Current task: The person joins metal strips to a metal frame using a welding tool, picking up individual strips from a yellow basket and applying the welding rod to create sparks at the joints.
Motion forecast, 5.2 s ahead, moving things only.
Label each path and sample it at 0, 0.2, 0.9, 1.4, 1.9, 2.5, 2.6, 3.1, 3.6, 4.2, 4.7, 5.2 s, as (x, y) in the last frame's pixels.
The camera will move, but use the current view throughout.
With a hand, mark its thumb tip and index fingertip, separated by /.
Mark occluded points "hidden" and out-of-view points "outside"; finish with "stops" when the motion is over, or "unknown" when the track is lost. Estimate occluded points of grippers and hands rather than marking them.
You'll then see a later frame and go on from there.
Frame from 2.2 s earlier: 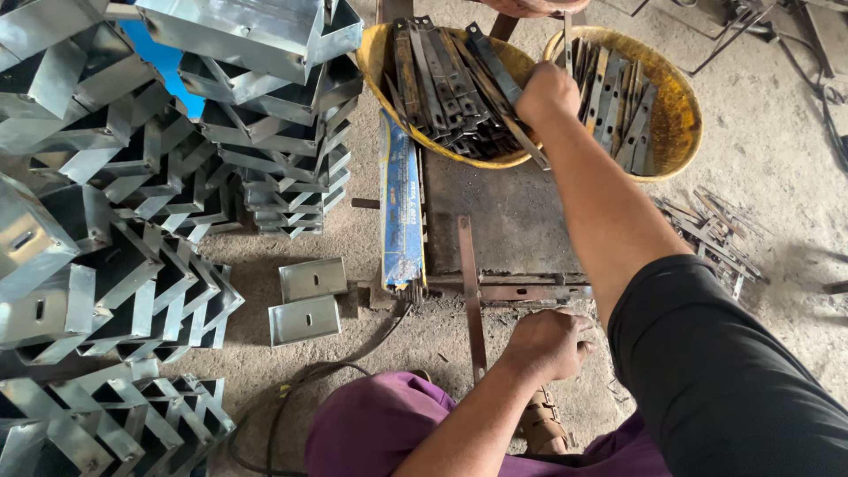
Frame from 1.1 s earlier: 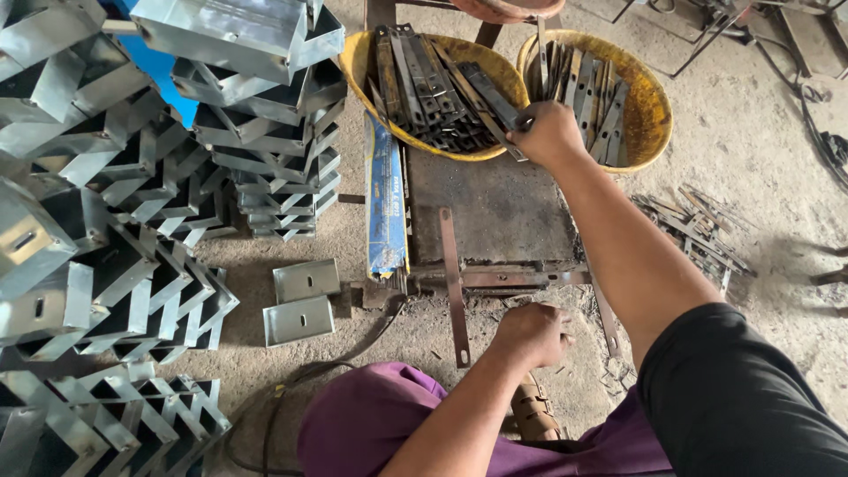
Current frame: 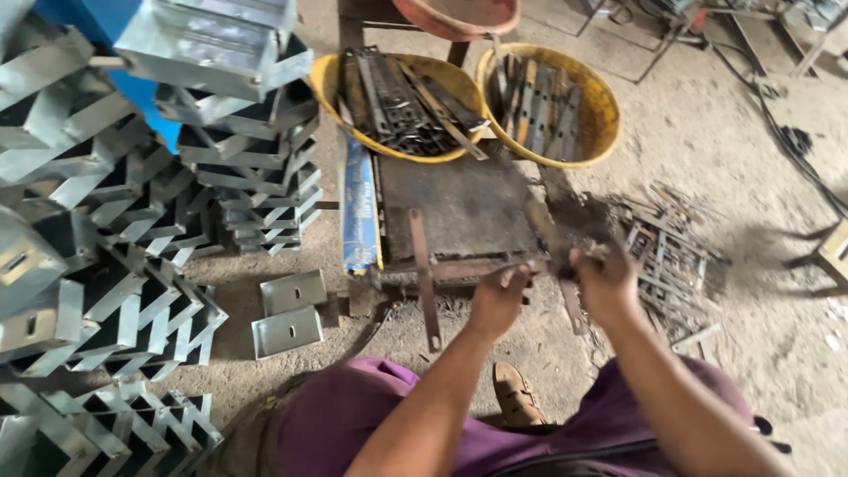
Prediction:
dark flat metal strip with end holes: (546, 228) (507, 261) (398, 244) (401, 245) (403, 242) (403, 240) (402, 241) (402, 240) (413, 252) (421, 259) (427, 259) (429, 267)
grey flat metal strip with end holes: hidden (515, 280) (532, 274) (565, 256) (545, 254) stops
left hand: (526, 269)/(531, 262) (527, 290)/(514, 290) (409, 273)/(395, 252) (411, 274)/(387, 250) (412, 275)/(386, 249) (411, 276)/(386, 246) (411, 277)/(387, 246) (420, 268)/(388, 254) (422, 303)/(387, 318) (430, 322)/(400, 315) (435, 324)/(401, 314) (439, 320)/(394, 326)
right hand: (580, 253)/(592, 234) (545, 327)/(546, 306) (539, 334)/(527, 318) (542, 315)/(538, 305) (526, 318)/(532, 309) (528, 320)/(528, 297) (527, 320)/(527, 299) (534, 320)/(541, 287) (538, 311)/(541, 282) stops

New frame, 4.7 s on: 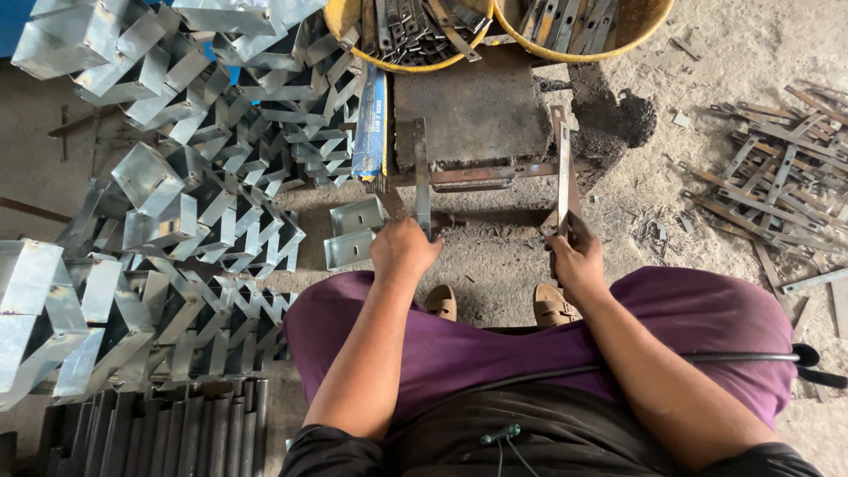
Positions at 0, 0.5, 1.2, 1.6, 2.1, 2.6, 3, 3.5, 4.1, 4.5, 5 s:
grey flat metal strip with end holes: (563, 180) (564, 176) (572, 166) (559, 166) (559, 168) (562, 172) (567, 179) (576, 171) (646, 145) (585, 155) (558, 173)
left hand: (441, 242)/(411, 234) (442, 238)/(404, 243) (510, 242)/(498, 243) (522, 254)/(515, 250) (519, 257)/(508, 252) (520, 261)/(509, 254) (520, 262)/(509, 256) (538, 231)/(530, 226) (571, 188)/(565, 141) (542, 356)/(547, 330) (529, 314)/(522, 294)
right hand: (550, 238)/(562, 211) (551, 235)/(561, 210) (572, 213)/(583, 184) (556, 210)/(568, 186) (552, 212)/(564, 192) (554, 213)/(570, 189) (568, 200)/(580, 188) (569, 206)/(563, 210) (626, 183)/(627, 175) (574, 209)/(581, 199) (550, 210)/(563, 195)

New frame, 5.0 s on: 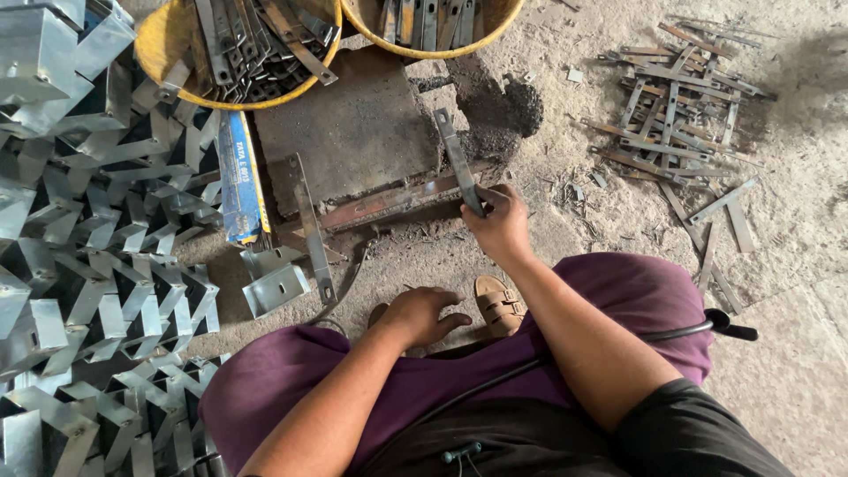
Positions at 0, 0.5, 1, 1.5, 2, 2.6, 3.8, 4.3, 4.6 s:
grey flat metal strip with end holes: (461, 170) (460, 170) (463, 175) (466, 175) (466, 179) (466, 192) stops
left hand: (467, 322)/(459, 299) (468, 319)/(461, 295) (459, 310)/(452, 285) (455, 307)/(447, 283) (458, 304)/(452, 275) (464, 294)/(462, 265) (468, 296)/(468, 263) (470, 295)/(470, 264) (468, 289)/(467, 260)
right hand: (466, 208)/(476, 187) (464, 209)/(474, 187) (470, 248)/(493, 201) (485, 248)/(499, 206) (464, 246)/(496, 184) (476, 155)/(497, 124) (484, 23)/outside (453, 44)/(481, 2) (478, 5)/outside

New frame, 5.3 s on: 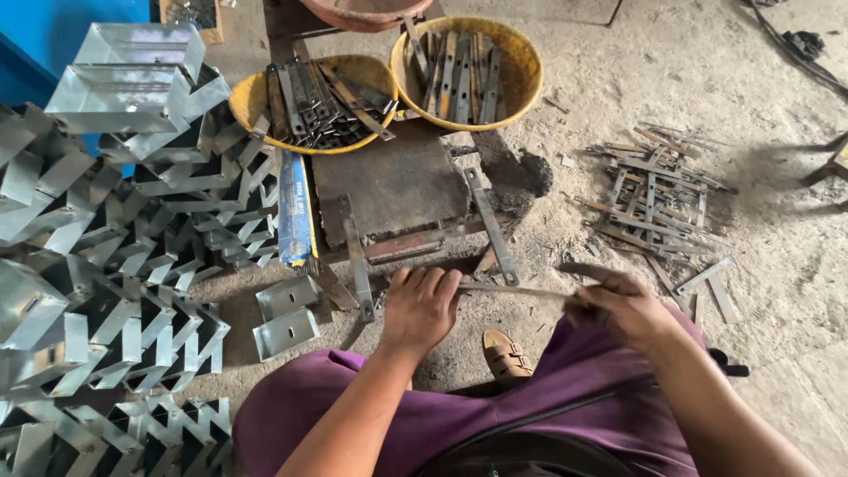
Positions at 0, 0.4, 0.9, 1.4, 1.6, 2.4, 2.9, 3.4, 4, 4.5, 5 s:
rust-stained flat metal strip: (517, 290) (490, 343) (482, 342) (482, 337) (472, 330) (420, 239) (420, 240) (424, 238) (415, 241) stops
left hand: (461, 284)/(457, 273) (484, 348)/(450, 331) (486, 358)/(456, 344) (481, 348)/(465, 330) (464, 337)/(478, 322) (418, 250)/(417, 232) (417, 251)/(415, 236) (421, 250)/(418, 233) (377, 261)/(374, 228) stops
right hand: (579, 289)/(563, 266) (495, 357)/(512, 331) (491, 358)/(508, 339) (491, 348)/(503, 334) (485, 340)/(490, 315) (538, 275)/(542, 264) (537, 274)/(540, 265) (539, 275)/(543, 266) (528, 259)/(530, 243) (477, 236)/(454, 208) (477, 235)/(453, 209)

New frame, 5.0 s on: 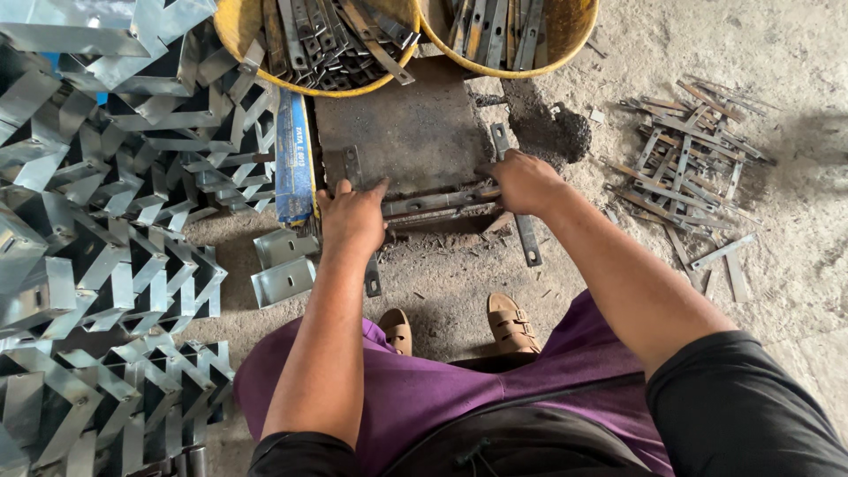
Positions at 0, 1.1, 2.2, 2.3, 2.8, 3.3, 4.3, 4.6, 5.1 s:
black welding electrode holder with cable: (749, 371) (749, 371) (712, 234) (652, 219) (566, 233) (560, 239) stops
left hand: (383, 223)/(387, 181) (438, 247)/(442, 198) (434, 240)/(428, 191) (433, 240)/(426, 191) (435, 241)/(424, 191) (440, 237)/(432, 189) stops
right hand: (501, 202)/(478, 170) (684, 259)/(720, 234) (724, 203)/(693, 192) (607, 209)/(612, 197) (526, 249)/(552, 209) (522, 246)/(550, 206) stops

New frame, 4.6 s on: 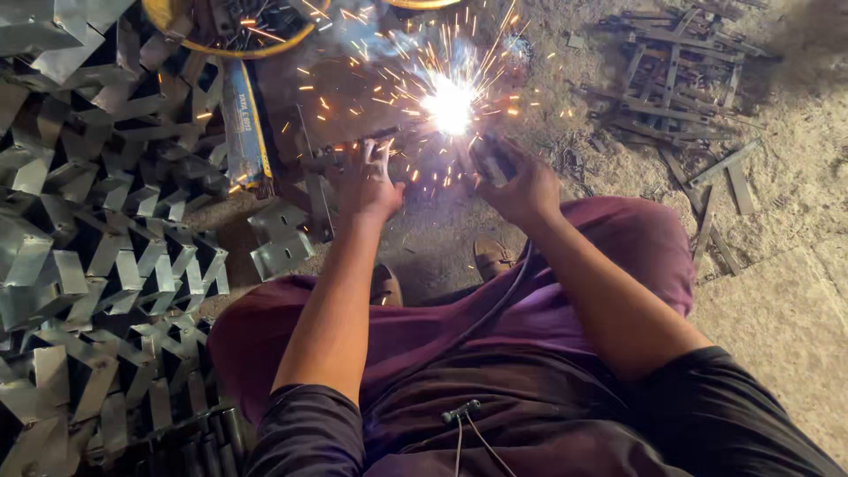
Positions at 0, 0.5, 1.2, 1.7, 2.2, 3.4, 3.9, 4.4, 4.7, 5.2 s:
black welding electrode holder with cable: (493, 162) (492, 162) (490, 160) (512, 126) (303, 227) (318, 219) (302, 218) (306, 221) (314, 220) (320, 209)
left hand: (406, 188)/(383, 140) (404, 189)/(383, 142) (401, 189)/(383, 142) (404, 198)/(377, 143) (416, 177)/(393, 142) (366, 213)/(364, 185) (352, 224)/(350, 186) (353, 218)/(349, 192) (359, 223)/(353, 196) (390, 213)/(398, 190)
right hand: (476, 180)/(492, 133) (474, 183)/(490, 131) (473, 182)/(490, 134) (528, 140)/(523, 113) (333, 238)/(312, 202) (333, 230)/(322, 199) (331, 230)/(319, 203) (334, 231)/(324, 203) (340, 230)/(327, 203) (349, 226)/(338, 197)

